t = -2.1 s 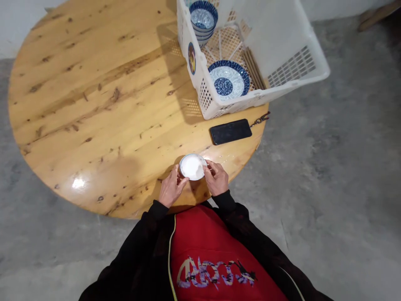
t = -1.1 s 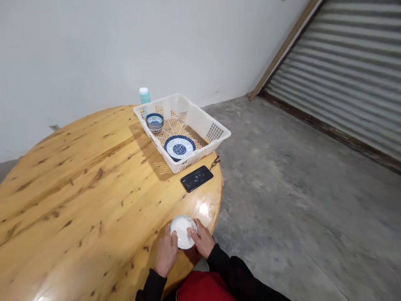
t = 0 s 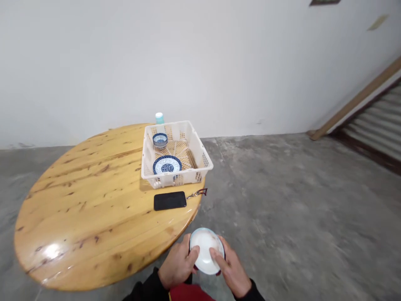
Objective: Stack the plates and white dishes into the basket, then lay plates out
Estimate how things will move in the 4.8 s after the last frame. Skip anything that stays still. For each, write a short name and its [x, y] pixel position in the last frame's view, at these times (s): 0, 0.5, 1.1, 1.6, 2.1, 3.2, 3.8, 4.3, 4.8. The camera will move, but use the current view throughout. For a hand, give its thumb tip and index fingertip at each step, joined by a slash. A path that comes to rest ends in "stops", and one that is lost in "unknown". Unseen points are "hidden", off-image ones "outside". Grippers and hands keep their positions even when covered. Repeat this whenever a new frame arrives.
stack of small white dishes: [206, 251] [183, 175] [176, 146] [180, 140] stops
left hand: [199, 245]/[199, 247] [177, 170]/[179, 176] [174, 147]/[173, 148] [181, 141]/[179, 139] [183, 142]/[181, 142] unknown
right hand: [211, 245]/[209, 238] [183, 174]/[184, 173] [178, 147]/[177, 146] [180, 137]/[180, 139] [178, 140]/[180, 140] [182, 132]/[183, 133] [218, 175]/[219, 175] [200, 207]/[196, 208] [228, 215]/[221, 217]

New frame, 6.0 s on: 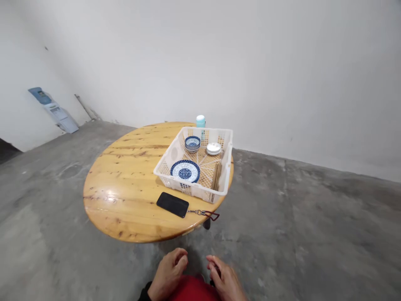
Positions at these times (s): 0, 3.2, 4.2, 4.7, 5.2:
blue and white patterned plate: [185, 173] [184, 148] [98, 253] [78, 264] [90, 220]
left hand: [188, 258]/[190, 260] [168, 149]/[167, 152] [75, 253]/[86, 246] [55, 263]/[66, 257] [77, 214]/[85, 212]
right hand: [210, 263]/[204, 258] [190, 145]/[191, 146] [96, 237]/[106, 234] [75, 250]/[82, 248] [92, 209]/[97, 208]

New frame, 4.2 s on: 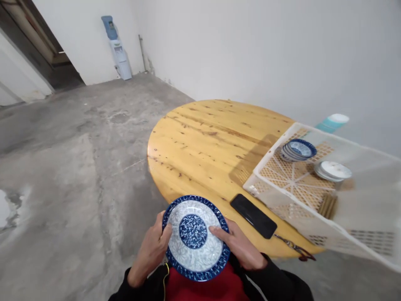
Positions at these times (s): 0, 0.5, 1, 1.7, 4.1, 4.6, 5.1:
blue and white patterned plate: [194, 235] [154, 222] [159, 175] [173, 157] [212, 127] [213, 125] [216, 119]
left hand: [171, 221]/[173, 214] [137, 211]/[139, 206] [149, 167]/[151, 167] [171, 148]/[174, 149] [208, 121]/[209, 123] [207, 117]/[209, 117] [210, 112]/[214, 111]
right hand: [209, 224]/[202, 217] [164, 214]/[165, 211] [168, 171]/[169, 171] [179, 158]/[181, 162] unknown

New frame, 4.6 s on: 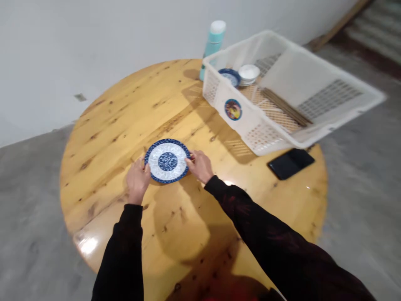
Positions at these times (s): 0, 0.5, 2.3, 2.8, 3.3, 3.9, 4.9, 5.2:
blue and white patterned plate: [168, 161] [166, 153] [242, 220] [239, 218] stops
left hand: [146, 164]/[144, 159] [148, 159]/[144, 150] unknown
right hand: [185, 159]/[186, 154] [191, 154]/[188, 147] [275, 240]/[272, 233] [271, 239]/[269, 232] [270, 237]/[266, 231] outside/[268, 300] outside outside

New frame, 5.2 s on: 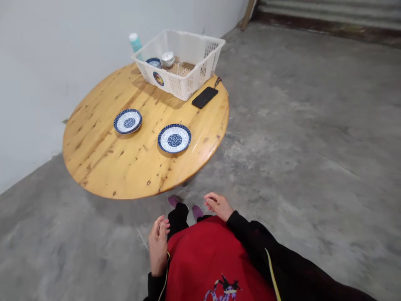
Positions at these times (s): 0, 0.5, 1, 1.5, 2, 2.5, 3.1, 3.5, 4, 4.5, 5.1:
left hand: [165, 219]/[165, 216] [156, 229]/[158, 223] [101, 252]/[109, 243] [101, 224]/[109, 219] [92, 191]/[99, 191] [96, 176]/[104, 177] [96, 169]/[104, 170] [97, 170]/[104, 171] [100, 145]/[105, 145] [115, 122]/[118, 121] [112, 118]/[115, 113]
right hand: [207, 200]/[205, 200] [197, 210]/[195, 209] [147, 231]/[145, 231] unknown

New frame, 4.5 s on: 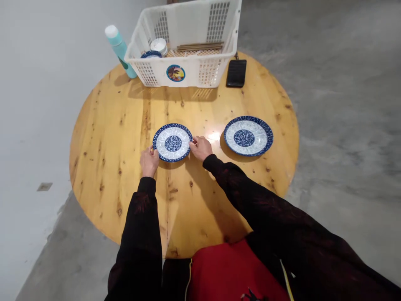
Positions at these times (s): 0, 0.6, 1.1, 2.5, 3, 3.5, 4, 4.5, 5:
blue and white patterned plate: [172, 142] [172, 137] [194, 193] [185, 197] [184, 199] [187, 196] stops
left hand: [155, 151]/[153, 147] [155, 147]/[151, 138] unknown
right hand: [191, 143]/[190, 142] [192, 142]/[190, 139] [217, 203]/[215, 200] [213, 218]/[215, 212] [205, 222]/[205, 218] [203, 211]/[205, 216] [218, 229]/[217, 228] [239, 252]/[237, 246] [211, 258]/[207, 255]

